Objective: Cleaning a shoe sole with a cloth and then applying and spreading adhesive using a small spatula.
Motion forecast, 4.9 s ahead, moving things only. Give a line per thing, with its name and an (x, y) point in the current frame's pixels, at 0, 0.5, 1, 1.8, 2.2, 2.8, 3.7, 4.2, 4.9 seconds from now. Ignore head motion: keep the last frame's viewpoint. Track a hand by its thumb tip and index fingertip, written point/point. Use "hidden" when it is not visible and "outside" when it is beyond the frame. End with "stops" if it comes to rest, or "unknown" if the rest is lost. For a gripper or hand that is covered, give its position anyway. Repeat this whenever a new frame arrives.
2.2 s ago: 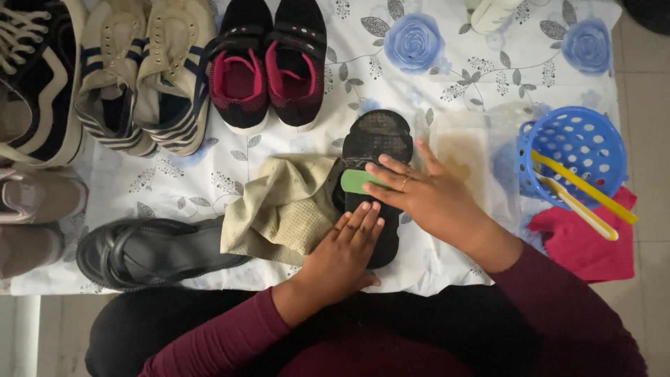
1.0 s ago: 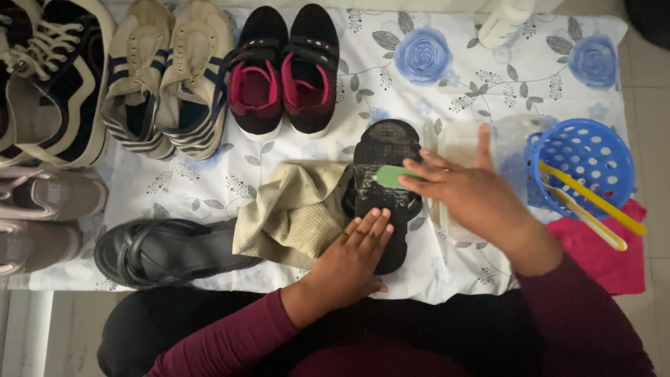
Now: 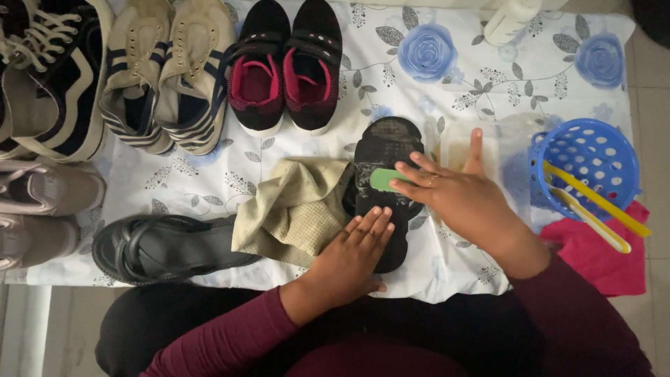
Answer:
small green scrub brush: (388, 180) (376, 171) (422, 178) (376, 173) (375, 189) (373, 200) (379, 190) (378, 197) (369, 215)
left hand: (381, 289)/(391, 222) (382, 285)/(392, 221) (385, 280)/(390, 221) (382, 287)/(393, 222) (383, 282)/(394, 221) (388, 286)/(398, 234) (387, 283)/(397, 234) (383, 289)/(395, 237) (380, 296)/(387, 241)
right hand: (445, 183)/(393, 176) (426, 182)/(379, 174) (481, 199)/(432, 182) (418, 188)/(378, 173) (430, 202)/(380, 194) (422, 206)/(380, 201) (431, 189)/(386, 175) (429, 198)/(385, 192) (410, 232)/(380, 217)

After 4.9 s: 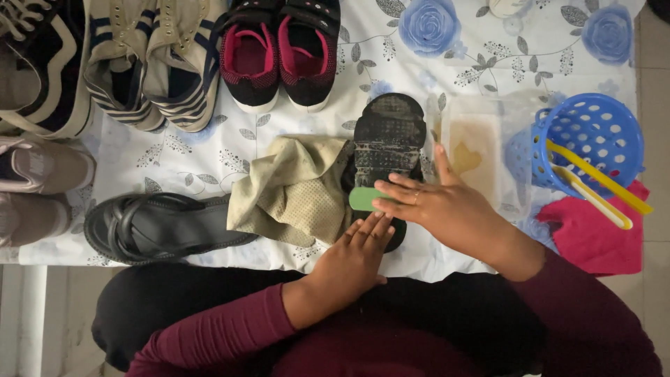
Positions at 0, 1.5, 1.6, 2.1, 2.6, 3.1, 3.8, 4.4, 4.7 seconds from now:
small green scrub brush: (368, 199) (378, 197) (376, 189) (375, 191) (386, 176) (379, 189) (377, 200) (391, 188) (383, 208)
right hand: (410, 217)/(379, 201) (426, 197)/(384, 197) (418, 191)/(379, 187) (421, 193)/(383, 186) (427, 190)/(391, 175) (427, 199)/(387, 187) (428, 204)/(386, 197) (440, 194)/(398, 185) (443, 205)/(396, 202)

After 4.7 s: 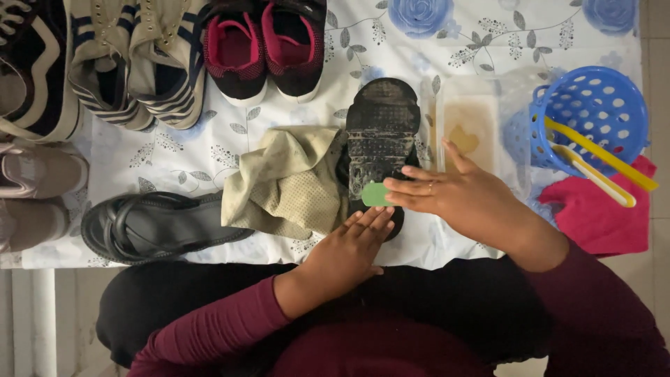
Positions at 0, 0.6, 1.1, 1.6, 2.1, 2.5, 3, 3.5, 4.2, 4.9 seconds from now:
small green scrub brush: (379, 195) (397, 177) (391, 169) (387, 165) (374, 172) (372, 163) (366, 177) (369, 193) (384, 168) (414, 182)
left hand: (377, 273)/(389, 220) (381, 278)/(373, 218) (377, 274)/(374, 218) (375, 275)/(373, 216) (372, 273)/(372, 218) (372, 273)/(372, 215) (373, 274)/(374, 217) (387, 278)/(372, 216) (381, 268)/(373, 216) (380, 273)/(376, 221)
right hand: (441, 189)/(392, 188) (453, 194)/(410, 175) (437, 193)/(400, 167) (432, 194)/(398, 169) (422, 196)/(387, 171) (417, 188)/(383, 164) (411, 199)/(377, 176) (424, 205)/(384, 194) (426, 195)/(395, 166) (453, 213)/(431, 184)

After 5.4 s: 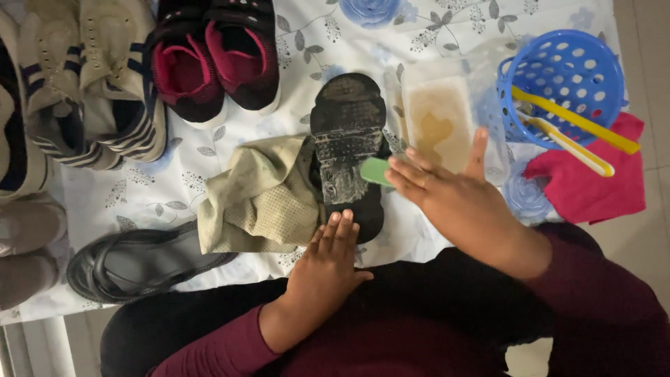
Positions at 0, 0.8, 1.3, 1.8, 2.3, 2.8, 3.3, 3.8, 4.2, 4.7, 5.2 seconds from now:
small green scrub brush: (379, 173) (382, 186) (371, 182) (368, 181) (369, 181) (357, 176) (359, 177) (354, 168) (358, 170) (365, 164) (356, 154)
left hand: (366, 274)/(351, 222) (365, 275)/(351, 223) (364, 276)/(352, 224) (365, 275)/(352, 225) (364, 275)/(352, 223) (364, 273)/(350, 222) (368, 276)/(357, 218) (364, 269)/(356, 217) (365, 266)/(356, 215) (375, 255)/(356, 210) (378, 247)/(358, 204)
right hand: (418, 202)/(391, 169) (423, 216)/(397, 182) (412, 214)/(386, 181) (411, 208)/(383, 179) (412, 201)/(381, 176) (400, 199)/(370, 175) (404, 202)/(373, 177) (399, 190)/(370, 166) (405, 195)/(375, 170) (411, 187)/(370, 161) (398, 179)/(363, 157)

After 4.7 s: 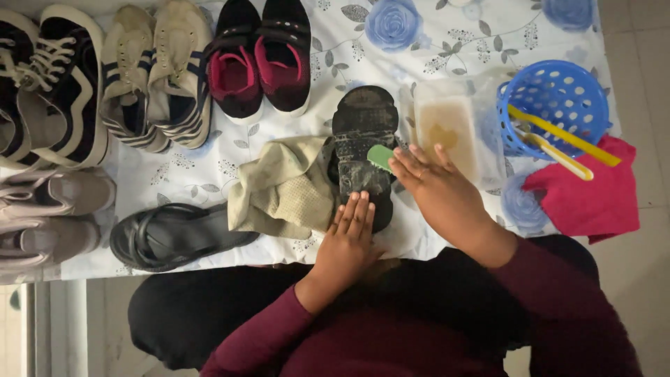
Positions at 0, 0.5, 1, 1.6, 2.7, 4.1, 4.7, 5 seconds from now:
small green scrub brush: (383, 159) (376, 150) (362, 140) (359, 135) (376, 158) (378, 163) (383, 173) (388, 194)
left hand: (384, 247)/(371, 201) (388, 239)/(374, 196) (392, 234)/(380, 198) (387, 234)/(381, 201) (390, 232)/(380, 199) (381, 226)/(372, 187) (381, 230)/(363, 171) (383, 232)/(366, 175)
right hand: (421, 183)/(388, 155) (411, 175)/(382, 153) (398, 168)/(366, 140) (418, 130)/(364, 131) (426, 165)/(384, 156) (418, 190)/(382, 163) (421, 199)/(389, 171) (427, 226)/(395, 195)

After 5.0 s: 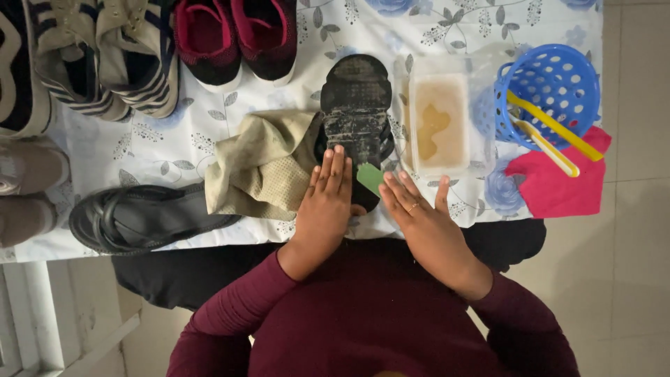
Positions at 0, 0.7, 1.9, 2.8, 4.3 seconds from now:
small green scrub brush: (372, 179) (378, 168) (441, 131) (440, 132) (446, 145)
left hand: (363, 213)/(348, 156) (364, 216)/(350, 161) (405, 216)/(419, 161) stops
right hand: (409, 211)/(379, 182) (408, 211)/(386, 173) (458, 169)/(446, 138) (451, 187)/(449, 139) (465, 184)/(455, 157)

